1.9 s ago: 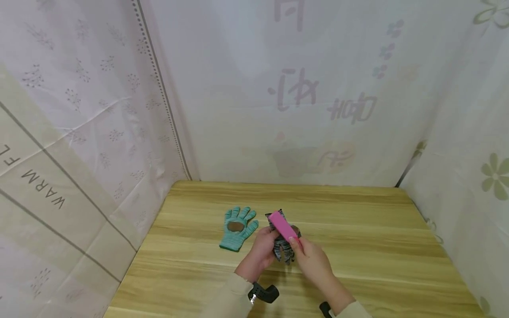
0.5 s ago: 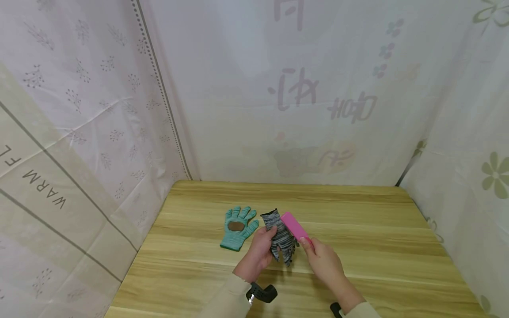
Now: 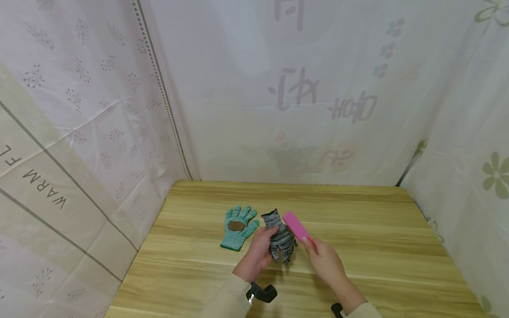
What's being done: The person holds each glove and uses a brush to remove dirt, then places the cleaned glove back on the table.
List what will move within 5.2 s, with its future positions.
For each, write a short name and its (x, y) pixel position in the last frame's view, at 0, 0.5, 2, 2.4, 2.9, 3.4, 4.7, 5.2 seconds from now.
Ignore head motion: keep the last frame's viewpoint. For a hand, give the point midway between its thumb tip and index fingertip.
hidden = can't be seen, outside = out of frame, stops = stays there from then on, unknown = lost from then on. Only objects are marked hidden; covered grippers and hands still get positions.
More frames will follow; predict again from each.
pink brush: (299, 231) (295, 229) (293, 235) (294, 235) (296, 234) (297, 234) (294, 232) (289, 235)
right hand: (314, 245) (308, 243) (309, 250) (310, 248) (312, 248) (313, 248) (310, 247) (305, 249)

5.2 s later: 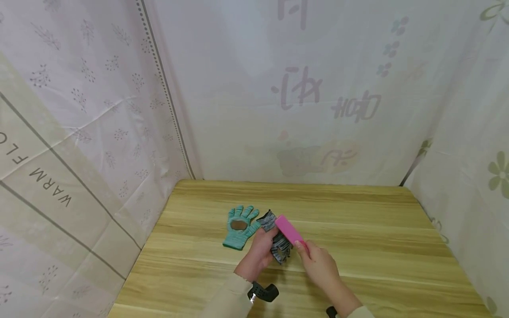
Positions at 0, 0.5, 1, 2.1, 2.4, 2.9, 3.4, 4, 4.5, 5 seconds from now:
pink brush: (292, 234) (293, 234) (295, 233) (298, 233) (299, 233) (301, 230) (296, 230) stops
left hand: (288, 224) (288, 224) (288, 226) (288, 226) (287, 226) (281, 225) (278, 227) (289, 224) stops

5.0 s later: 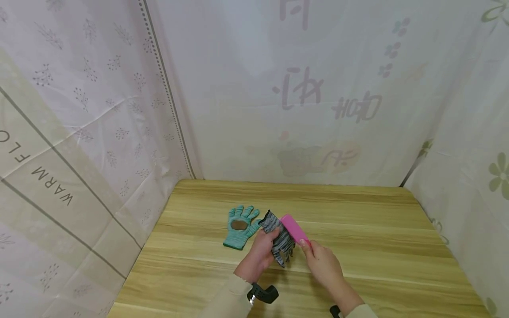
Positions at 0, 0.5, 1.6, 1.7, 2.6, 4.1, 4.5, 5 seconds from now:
pink brush: (297, 232) (299, 232) (306, 231) (306, 231) (300, 229) (309, 228) (305, 227) (298, 229)
brown piece of dirt: hidden hidden (295, 228) (295, 228) hidden (314, 213) stops
right hand: (311, 246) (314, 246) (321, 246) (321, 246) (315, 244) (324, 243) (318, 244) (309, 244)

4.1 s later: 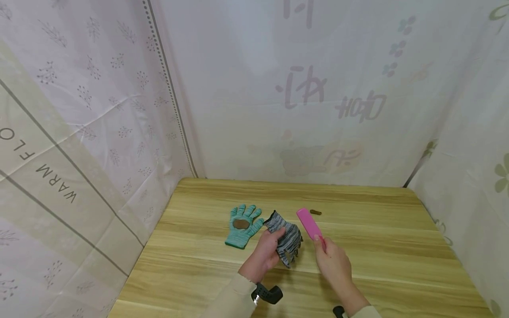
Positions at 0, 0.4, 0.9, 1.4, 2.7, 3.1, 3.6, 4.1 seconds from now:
gray striped glove: (287, 238) (288, 240) (290, 244) (290, 250) (294, 251) (295, 251) (298, 255) (298, 256)
pink brush: (312, 228) (307, 227) (300, 228) (292, 230) (296, 227) (297, 227) (296, 226) (303, 226)
left hand: (293, 226) (295, 228) (298, 229) (304, 232) (305, 236) (301, 245) stops
right hand: (326, 243) (321, 244) (311, 244) (303, 251) (305, 247) (305, 247) (306, 247) (313, 244)

